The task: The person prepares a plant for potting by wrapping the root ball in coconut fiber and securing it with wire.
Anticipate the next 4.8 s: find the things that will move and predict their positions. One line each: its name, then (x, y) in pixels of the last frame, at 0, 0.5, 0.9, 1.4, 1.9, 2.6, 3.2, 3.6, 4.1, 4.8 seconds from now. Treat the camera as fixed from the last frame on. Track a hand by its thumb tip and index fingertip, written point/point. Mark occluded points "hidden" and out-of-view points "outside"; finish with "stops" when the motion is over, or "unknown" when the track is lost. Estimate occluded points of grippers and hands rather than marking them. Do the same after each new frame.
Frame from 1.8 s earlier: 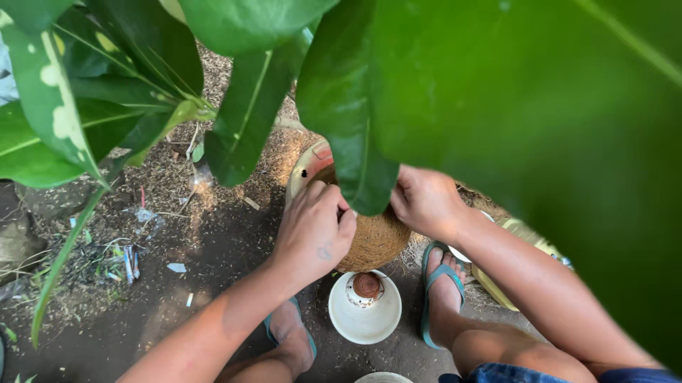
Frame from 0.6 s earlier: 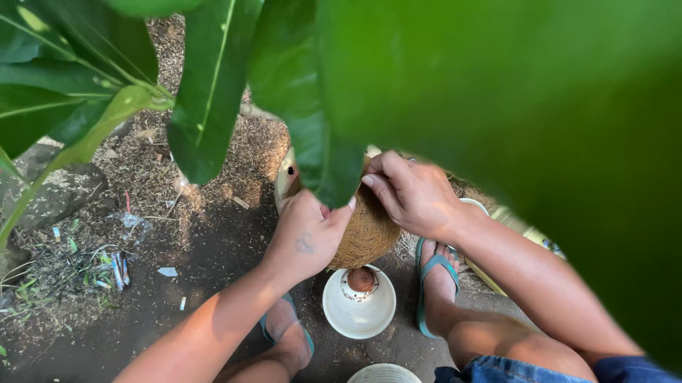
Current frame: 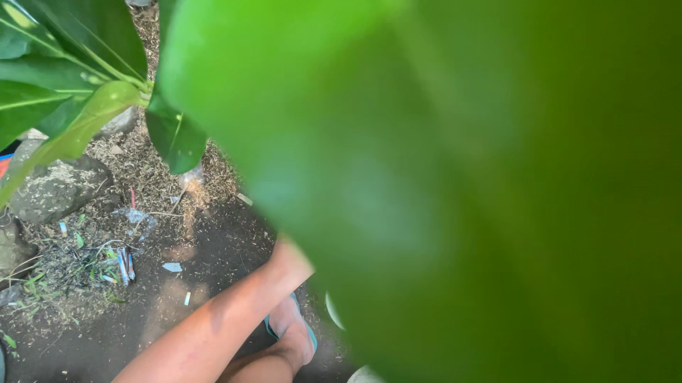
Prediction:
plant with coconut fiber root ball: (353, 227) (349, 228) (346, 229) (325, 250) (317, 245) (326, 250) (356, 201) (376, 174) (430, 126) (443, 110)
brown binding twine: hidden hidden (351, 198) (306, 211) hidden hidden (357, 160) (370, 94) (395, 105) (407, 119)
left hand: (346, 209)/(347, 202) (344, 208)/(347, 190) (338, 212)/(340, 196) (322, 215)/(332, 201) (315, 212)/(305, 189) (335, 203)/(334, 174) (333, 176)/(324, 147) (356, 98)/(343, 75) (356, 176)/(352, 143) (366, 194)/(357, 198)
right hand: (361, 198)/(366, 188) (359, 196)/(362, 187) (359, 183)/(362, 174) (343, 183)/(343, 173) (338, 178)/(337, 168) (342, 179)/(337, 169) (355, 138)/(357, 140) (370, 84)/(370, 99) (434, 38)/(436, 51) (442, 27)/(444, 40)

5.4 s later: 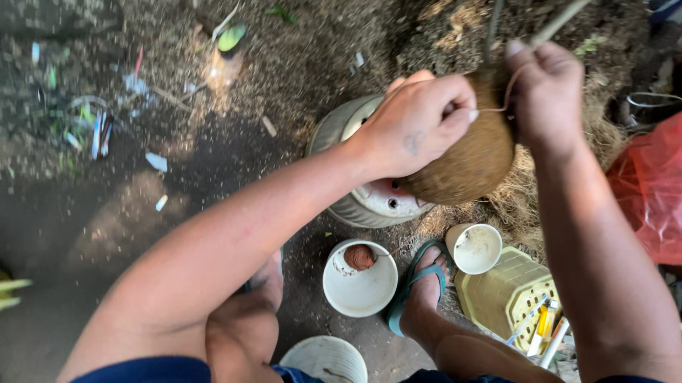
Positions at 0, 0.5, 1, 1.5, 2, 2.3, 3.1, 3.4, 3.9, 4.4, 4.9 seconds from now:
plant with coconut fiber root ball: (469, 154) (446, 154) (453, 156) (460, 154) (459, 155) (460, 152) (449, 161) (445, 160) (444, 160) (447, 160) (450, 162)
brown binding twine: (492, 110) (486, 77) (491, 84) (493, 92) (499, 92) (511, 89) (481, 112) (478, 110) stops
left hand: (470, 114)/(462, 116) (492, 76)/(489, 74) (482, 94)/(477, 96) (474, 93)/(477, 84) (485, 107)/(488, 104) (481, 106)/(479, 101) (479, 120)/(479, 110) (473, 121)/(476, 104) (473, 120)/(471, 115) (478, 114)/(476, 109) (470, 128)/(469, 122)
right hand: (516, 42)/(506, 61) (476, 68)/(473, 69) (501, 89)/(489, 71) (518, 93)/(513, 99) (515, 95)/(504, 112) (553, 79)/(540, 98) (473, 122)/(473, 108) (481, 113)/(485, 109) (485, 114)/(484, 95) (476, 121)/(470, 116) (487, 109)/(481, 107)

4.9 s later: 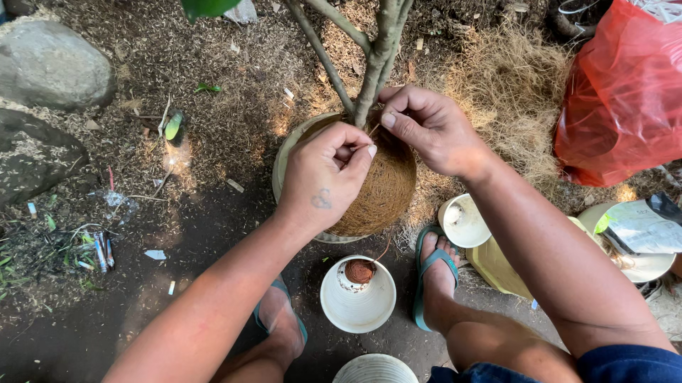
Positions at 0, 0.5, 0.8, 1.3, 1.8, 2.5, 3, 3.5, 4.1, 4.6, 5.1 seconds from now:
brown binding twine: (375, 130) (377, 132) (379, 135) (375, 133) (374, 131) (386, 146) (380, 126) (379, 125) (383, 115) stops
left hand: (372, 150)/(369, 145) (361, 149)/(366, 141) (371, 149)/(370, 139) (370, 149)/(367, 138) (367, 144)/(358, 141) (374, 155)/(373, 151) (378, 136)/(363, 139) (375, 136)/(359, 136) (376, 150)/(366, 146) (375, 145)/(367, 143) (371, 141)/(360, 138)
right hand: (387, 122)/(383, 122) (391, 124)/(389, 123) (391, 129)/(386, 123) (386, 125)/(383, 124) (384, 126)/(382, 123) (386, 120)/(377, 122) (397, 102)/(382, 104) (397, 97)/(394, 103) (412, 74)/(406, 85) (414, 77)/(408, 82) (418, 87)/(409, 88)

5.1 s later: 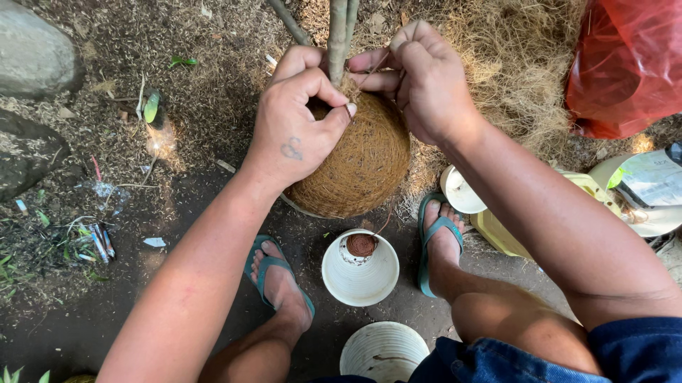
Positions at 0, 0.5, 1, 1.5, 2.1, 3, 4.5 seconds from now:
plant with coconut fiber root ball: (354, 157) (353, 158) (351, 161) (356, 172) (349, 167) (346, 172) (351, 170)
brown binding twine: (365, 79) (363, 86) (360, 103) (347, 127) (339, 119) (336, 124) (345, 131)
left hand: (350, 108)/(337, 106) (349, 116)/(334, 114) (339, 124)/(323, 128) (342, 129)/(337, 127) (331, 126)/(323, 124) (331, 121)/(322, 119) (340, 137)/(326, 138)
right hand: (400, 40)/(391, 43) (399, 40)/(392, 46) (416, 64)/(414, 65) (358, 135)/(358, 123) (350, 120)/(350, 115) (343, 138)/(346, 126) (352, 124)/(350, 126)

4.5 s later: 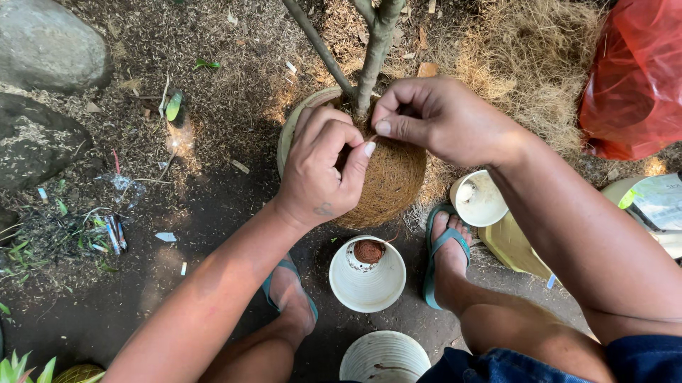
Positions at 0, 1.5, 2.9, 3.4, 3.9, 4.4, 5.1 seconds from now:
plant with coconut fiber root ball: (375, 176) (379, 174) (381, 176) (360, 174) (363, 178) (370, 178) (377, 178)
brown binding twine: (373, 137) (381, 128) (377, 135) (342, 163) (355, 166) (368, 169) (379, 149)
left hand: (369, 143)/(355, 144) (378, 137)/(367, 135) (375, 145)/(367, 150) (301, 157)/(313, 141) (346, 169)/(371, 154) (357, 166)/(371, 145) (374, 148)/(374, 145)
right hand: (380, 131)/(377, 133) (388, 116)/(393, 120) (380, 113)/(390, 116) (371, 120)/(383, 122) (371, 125)/(381, 126) (374, 121)/(383, 122) (375, 119)/(385, 122)

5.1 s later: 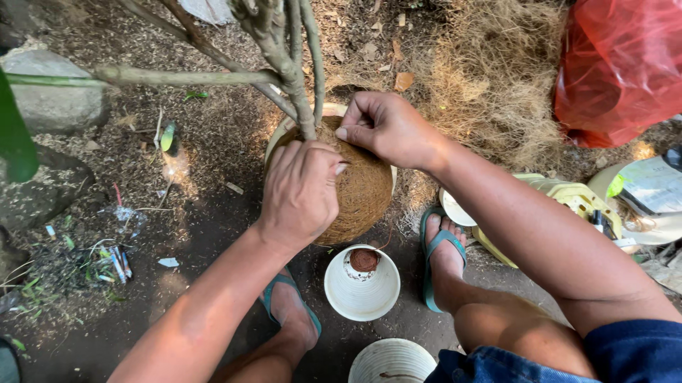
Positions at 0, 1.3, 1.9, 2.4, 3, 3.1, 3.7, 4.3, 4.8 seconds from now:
brown binding twine: (344, 161) (352, 155) (343, 153) (334, 144) (339, 152) (339, 151) (334, 137) (330, 149) (324, 155)
left hand: (335, 161)/(333, 158) (336, 162)/(337, 158) (337, 155)/(334, 158) (330, 161)/(320, 130) (333, 162)/(330, 152) (333, 160)/(330, 156) (326, 163)/(326, 158) (326, 169)/(325, 167) (316, 171)/(316, 176)
right hand: (341, 134)/(351, 135) (348, 136)/(364, 140) (347, 153)/(347, 150) (344, 136)/(353, 143) (350, 147)/(348, 152) (350, 149)/(348, 152) (339, 124)/(349, 126) (334, 125)/(354, 126) (326, 135)/(363, 141)

